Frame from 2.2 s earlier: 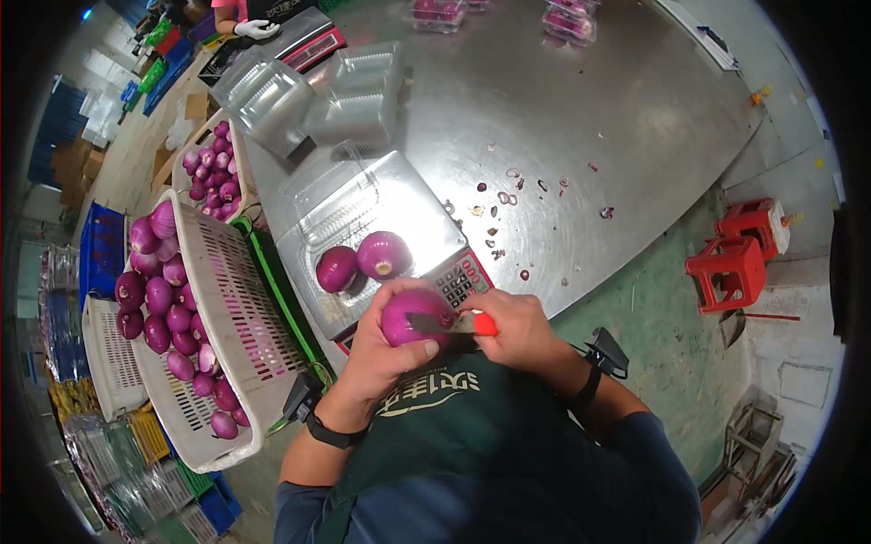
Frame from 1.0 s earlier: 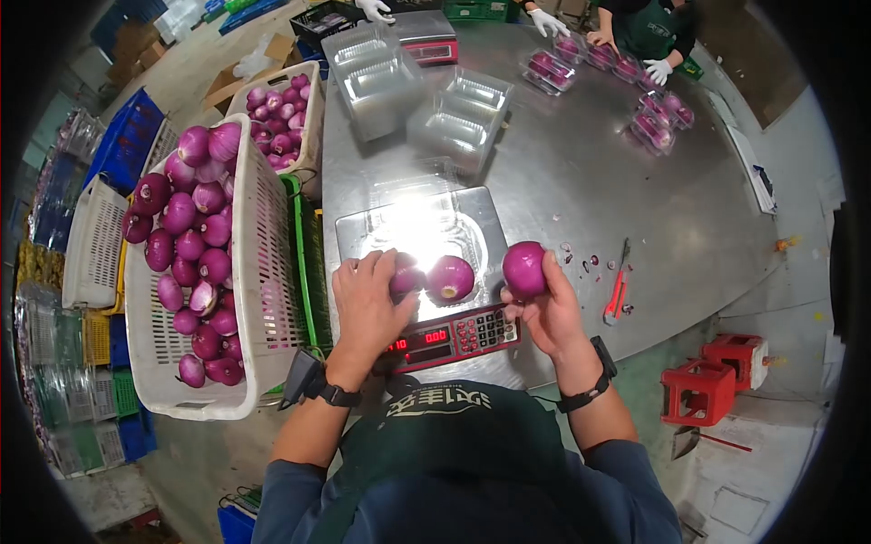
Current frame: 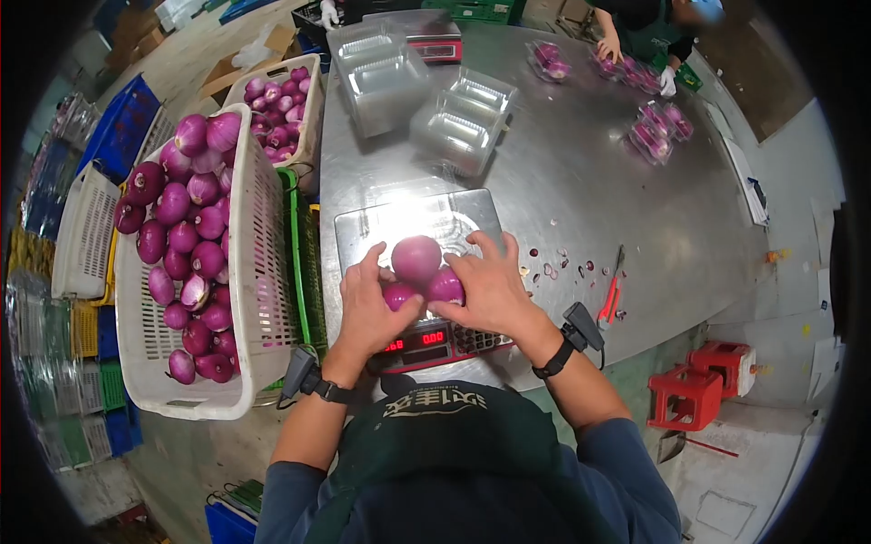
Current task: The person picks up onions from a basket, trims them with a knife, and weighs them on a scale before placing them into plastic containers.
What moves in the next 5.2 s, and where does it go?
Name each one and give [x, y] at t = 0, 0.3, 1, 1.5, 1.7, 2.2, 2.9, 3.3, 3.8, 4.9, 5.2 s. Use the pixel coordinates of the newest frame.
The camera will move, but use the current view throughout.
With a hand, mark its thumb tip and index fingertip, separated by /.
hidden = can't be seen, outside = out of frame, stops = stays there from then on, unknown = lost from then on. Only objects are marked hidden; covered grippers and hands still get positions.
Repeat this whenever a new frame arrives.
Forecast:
red utility knife: [612, 286] [612, 286] [612, 286] [612, 286] [612, 286] [612, 286] [612, 286] [574, 294] [569, 286] stops
round red onion: [416, 258] [416, 262] [422, 260] [416, 262] [427, 258] [509, 251] [651, 149] [651, 149] hidden hidden hidden
dark red onion: [401, 298] [412, 305] [402, 305] [401, 303] [407, 297] [486, 278] [638, 149] [638, 149] hidden hidden hidden
oval red onion: [444, 288] [452, 290] [456, 289] [448, 300] [450, 296] [522, 289] [653, 166] [653, 166] hidden hidden hidden
clear plastic clamshell container: [423, 252] [423, 252] [419, 257] [422, 282] [428, 279] [507, 271] [647, 155] [647, 155] hidden hidden hidden
clear plastic clamshell container: hidden hidden hidden hidden hidden hidden hidden hidden [460, 117] [417, 260] [407, 265]
large red onion: hidden hidden hidden hidden hidden hidden hidden hidden [212, 317] [239, 286] [219, 295]
left hand: [418, 298]/[387, 256] [416, 282]/[395, 248] [327, 310]/[324, 306] [377, 326]/[373, 325] [384, 317]/[378, 308] [470, 295]/[462, 280] [242, 346]/[228, 339] [225, 366]/[225, 370] [204, 378]/[201, 380] [255, 322]/[246, 291] [222, 315]/[209, 271]
right hand: [438, 300]/[453, 260] [450, 311]/[454, 272] [452, 189]/[460, 183] [486, 307]/[484, 265] [488, 311]/[487, 286] [554, 271]/[553, 254] [632, 256]/[640, 255] [576, 293]/[583, 280] [441, 134]/[443, 131] [392, 314]/[405, 293] [373, 335]/[379, 300]

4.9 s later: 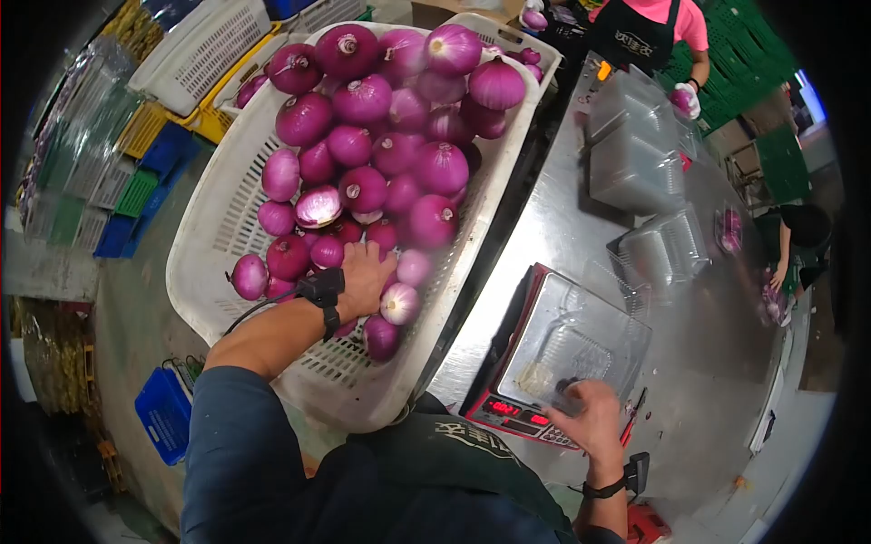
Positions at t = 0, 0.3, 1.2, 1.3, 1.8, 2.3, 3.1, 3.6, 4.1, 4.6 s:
clear plastic clamshell container: [578, 356] [574, 360] [586, 355] [586, 355] [586, 355] [589, 355] [575, 366] [576, 370] [599, 386] [601, 388]
large red onion: [380, 241] [370, 254] [598, 378] [591, 372] [587, 378] [587, 378] [582, 373] [580, 373] [606, 385] [602, 390]
left hand: [377, 293]/[389, 257] [367, 286]/[380, 223] [508, 457]/[511, 399] [511, 451]/[510, 410] [509, 416]/[505, 391] [516, 405]/[508, 385] [530, 398]/[525, 394] [541, 410]/[539, 376] [582, 424]/[583, 395] [602, 434]/[606, 407]
right hand: [552, 406]/[577, 400] [534, 421]/[558, 396] [581, 416]/[628, 365] [570, 401]/[630, 363] [643, 410]/[658, 397] [643, 377]/[652, 363] [594, 426]/[606, 400] [603, 433]/[611, 411] [636, 435]/[647, 401] [649, 444]/[670, 404]

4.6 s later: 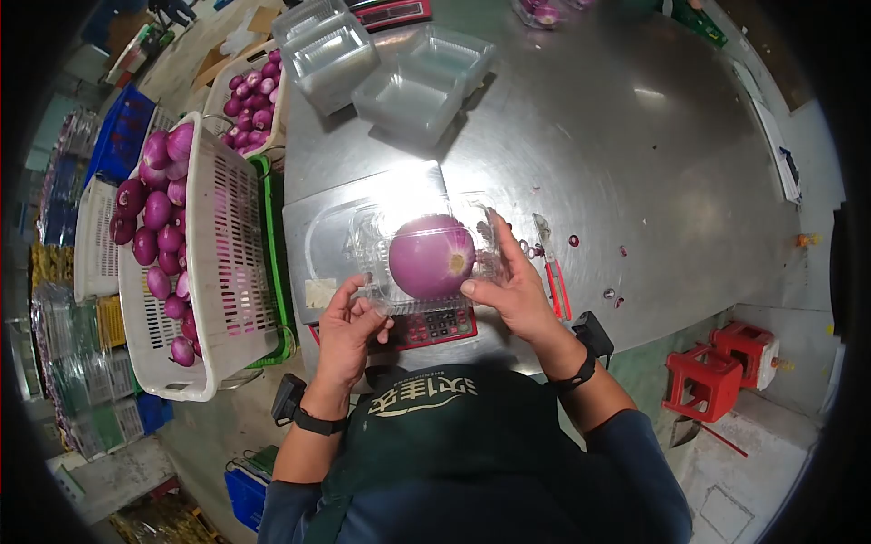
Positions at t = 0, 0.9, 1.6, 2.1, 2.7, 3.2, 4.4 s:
clear plastic clamshell container: [427, 256] [679, 86] stops
large red onion: [431, 257] [681, 86] stops
clear plastic clamshell container: hidden hidden [431, 75] [412, 65] [362, 248] stops
big round red onion: hidden hidden hidden [164, 268] [185, 261] [208, 247] [167, 294]
left hand: [383, 308]/[372, 276] [186, 347]/[181, 343] [191, 364]/[194, 365] [185, 372]/[181, 362] [193, 273]/[184, 248] [212, 249]/[202, 226] [128, 290]/[164, 282]
right hand: [462, 285]/[488, 215] [596, 92]/[608, 91] [394, 99]/[410, 107] [358, 152]/[368, 159] [301, 324]/[301, 310] [254, 303]/[252, 292] [154, 331]/[162, 260]

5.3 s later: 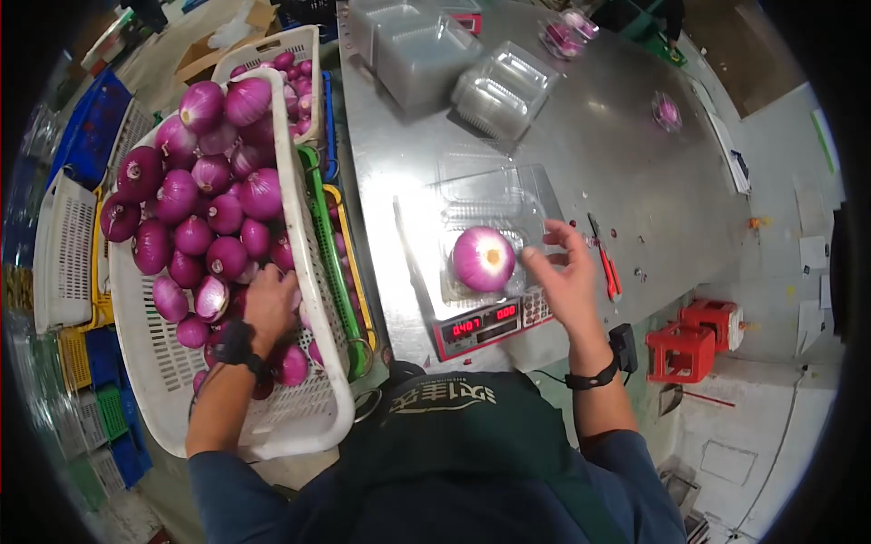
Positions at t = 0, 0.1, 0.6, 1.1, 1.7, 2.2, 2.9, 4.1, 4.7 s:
clear plastic clamshell container: [486, 238] [486, 238] [486, 238] [486, 238] [486, 238] [475, 225] [485, 246] [663, 116] [663, 116]
big round red onion: [483, 258] [483, 258] [483, 258] [490, 257] [486, 265] [476, 270] [489, 265] [690, 112] hidden
pale pink onion: [290, 298] [274, 290] [426, 352] [578, 267] [528, 248] [510, 246] [522, 246] [692, 125] hidden
left hand: [289, 300]/[293, 278] [277, 310]/[275, 272] [469, 392]/[411, 307] [528, 283]/[503, 239] [510, 288]/[485, 243] [480, 309]/[431, 287] [471, 304]/[463, 303] [410, 307]/[386, 301] [181, 393]/[166, 386]
right hand: [526, 254]/[547, 224] [545, 252]/[559, 229] [483, 411]/[487, 292] [574, 302]/[593, 235] [534, 278]/[546, 219] [532, 202]/[542, 177] [558, 287]/[553, 263] [630, 131]/[628, 130] [488, 108]/[497, 111]

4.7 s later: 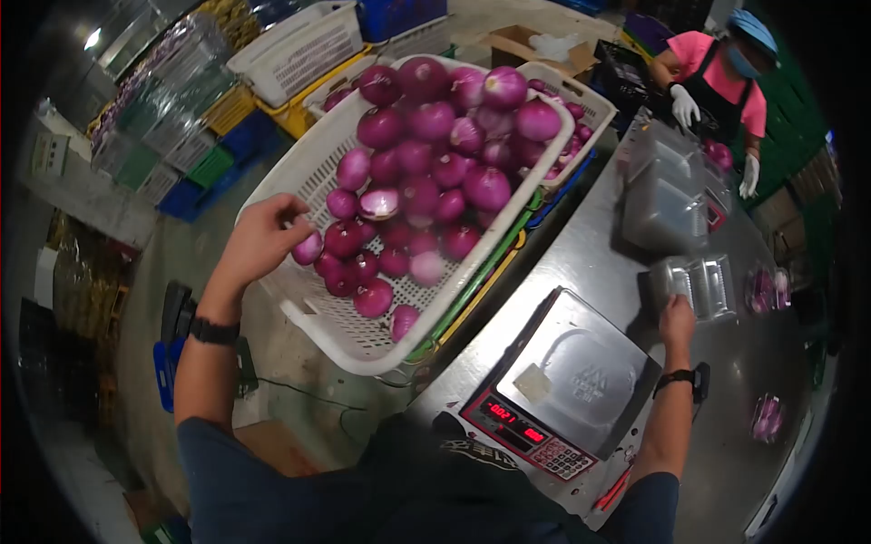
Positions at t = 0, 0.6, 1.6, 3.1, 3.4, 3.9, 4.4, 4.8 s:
clear plastic clamshell container: [691, 287] [686, 291] [583, 371] [598, 385] stops
red onion with white patch: [378, 203] [386, 202] [380, 203] [611, 403] [617, 428] [629, 441] [603, 410] [593, 411]
round purple onion: hidden hidden hidden [401, 184] [420, 298] [548, 426] [575, 404] [561, 392]
left hand: [308, 226]/[303, 210] [377, 216]/[383, 186] [357, 168]/[412, 183] [379, 172]/[412, 170] [369, 323]/[438, 256] [531, 471]/[573, 384] [562, 423]/[598, 390] [544, 406]/[559, 367]
right hand: [672, 294]/[675, 303] [671, 305]/[676, 316] [553, 417]/[577, 418] [640, 431]/[616, 384] [650, 448]/[623, 407] [617, 484]/[650, 420] [584, 435]/[627, 398] [613, 422]/[639, 406]

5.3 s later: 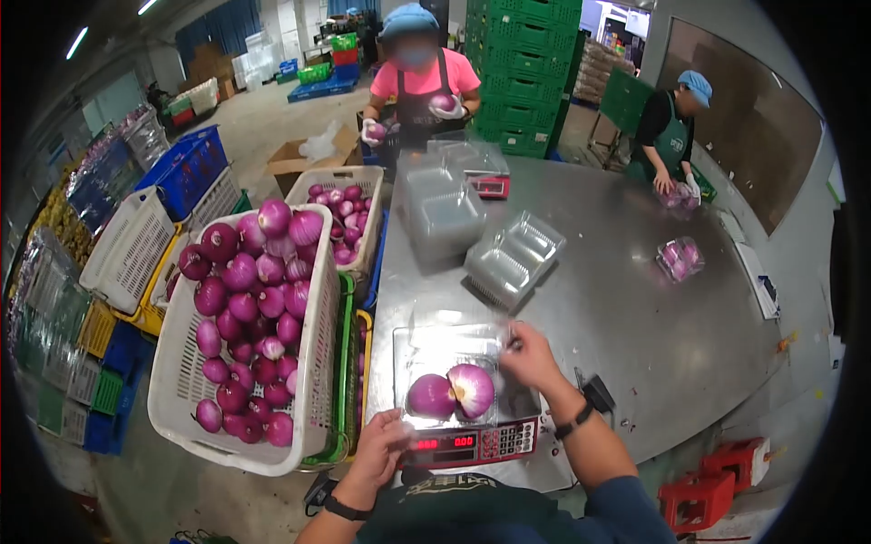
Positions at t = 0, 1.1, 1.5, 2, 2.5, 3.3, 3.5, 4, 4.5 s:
clear plastic clamshell container: [453, 374] [474, 390] [609, 383] [709, 245] [709, 245] hidden hidden hidden hidden
red onion with white patch: [471, 389] [492, 390] [623, 379] [712, 249] [712, 249] hidden hidden hidden hidden
round purple onion: [431, 397] [457, 392] [600, 380] [704, 240] [704, 240] hidden hidden hidden hidden
short stack of clear plastic containers: [514, 260] [514, 260] [514, 260] [514, 260] [514, 262] [513, 265] [514, 264] [499, 254] [486, 259]
left hand: [404, 426]/[400, 413] [439, 384]/[424, 377] [541, 392]/[526, 378] [315, 397]/[300, 393] unknown
right hand: [502, 356]/[500, 320] [538, 407]/[540, 398] [592, 396]/[583, 387] [650, 296]/[652, 297] unknown

